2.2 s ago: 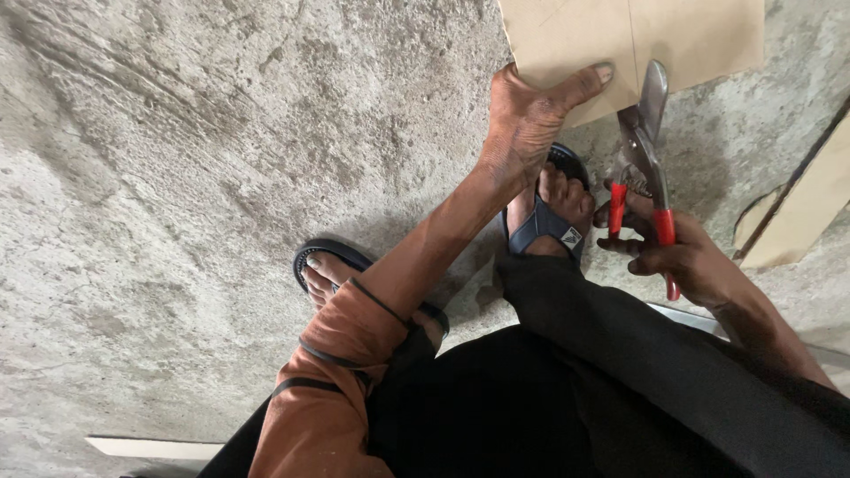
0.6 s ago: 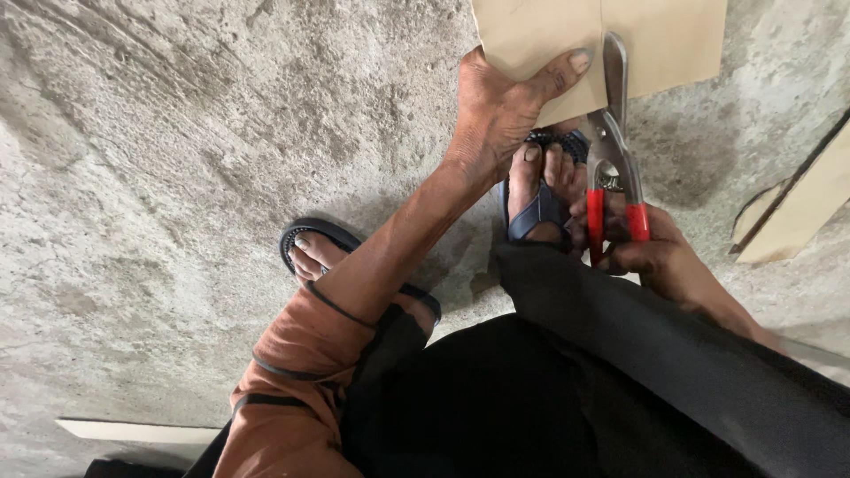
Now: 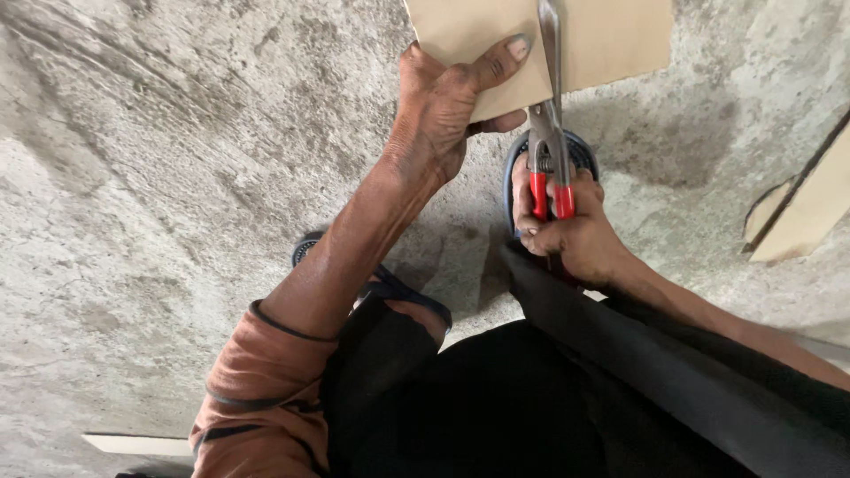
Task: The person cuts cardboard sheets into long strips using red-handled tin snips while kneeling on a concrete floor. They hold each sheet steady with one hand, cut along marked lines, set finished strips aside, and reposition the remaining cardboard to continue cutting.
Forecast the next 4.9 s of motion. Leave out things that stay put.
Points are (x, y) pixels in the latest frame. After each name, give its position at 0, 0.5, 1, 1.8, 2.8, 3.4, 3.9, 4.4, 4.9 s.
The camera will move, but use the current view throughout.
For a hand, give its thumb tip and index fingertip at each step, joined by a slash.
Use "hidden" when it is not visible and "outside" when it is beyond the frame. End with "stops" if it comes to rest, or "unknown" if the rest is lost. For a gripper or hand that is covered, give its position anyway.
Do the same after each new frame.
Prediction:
long tan cardboard sheet: (538, 37) (484, 31) (457, 14) (466, 32) (451, 53) (452, 62) (455, 38) outside outside
red-handled tin snips: (550, 133) (515, 130) (498, 124) (497, 138) (478, 144) (485, 181) (493, 157) (493, 147) (471, 74)
left hand: (519, 49)/(511, 28) (475, 48)/(469, 30) (453, 65)/(446, 51) (464, 93)/(454, 79) (448, 104)/(446, 106) (458, 145)/(452, 155) (467, 158)/(469, 164) (475, 168)/(479, 172) (484, 164)/(480, 162)
right hand: (533, 239)/(526, 204) (517, 238)/(482, 195) (509, 232)/(469, 198) (496, 231)/(461, 200) (477, 223)/(445, 186) (477, 239)/(449, 210) (477, 221)/(468, 217) (485, 187)/(479, 188) (492, 188)/(505, 153)

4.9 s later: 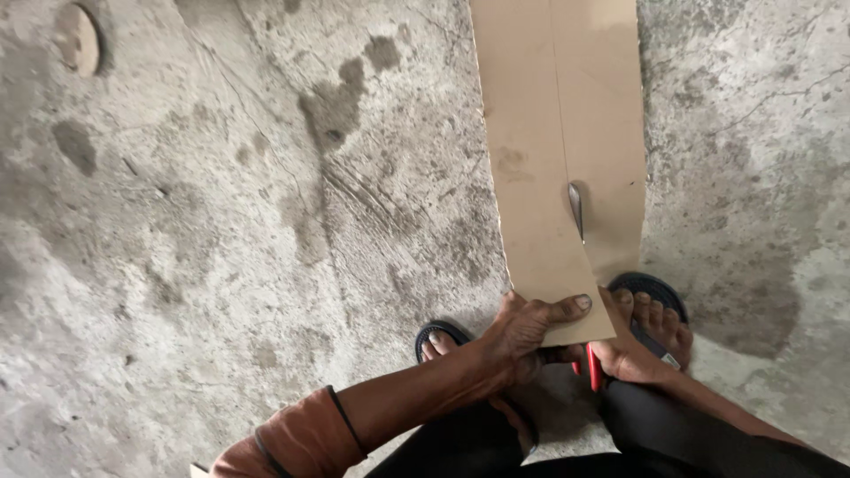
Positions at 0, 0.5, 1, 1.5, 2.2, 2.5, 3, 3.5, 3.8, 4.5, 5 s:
long tan cardboard sheet: (560, 153) (562, 143) (551, 133) (542, 160) (547, 166) (549, 178) (551, 187) (559, 185) (557, 181) (554, 136) (555, 125)
red-handled tin snips: (582, 232) (564, 196) (579, 245) (575, 243) (561, 238) (568, 237) (565, 228) (567, 202) (568, 203) (561, 178) (557, 164)
left hand: (586, 298)/(584, 297) (589, 299)/(583, 297) (558, 293)/(557, 290) (539, 217)/(530, 215) (550, 231)/(540, 224) (553, 233)/(544, 229) (558, 239)/(551, 231) (564, 237)/(557, 230) (561, 237)/(555, 230) (558, 227)/(548, 216) (560, 222)/(553, 213)
right hand: (594, 326)/(608, 297) (582, 313)/(596, 302) (585, 285)/(580, 273) (589, 319)/(558, 279) (579, 306)/(595, 288) (583, 304)/(591, 292) (589, 309)/(589, 289) (588, 295)/(580, 271) (570, 271)/(556, 246) (549, 238)/(541, 222) (553, 202)/(544, 204)

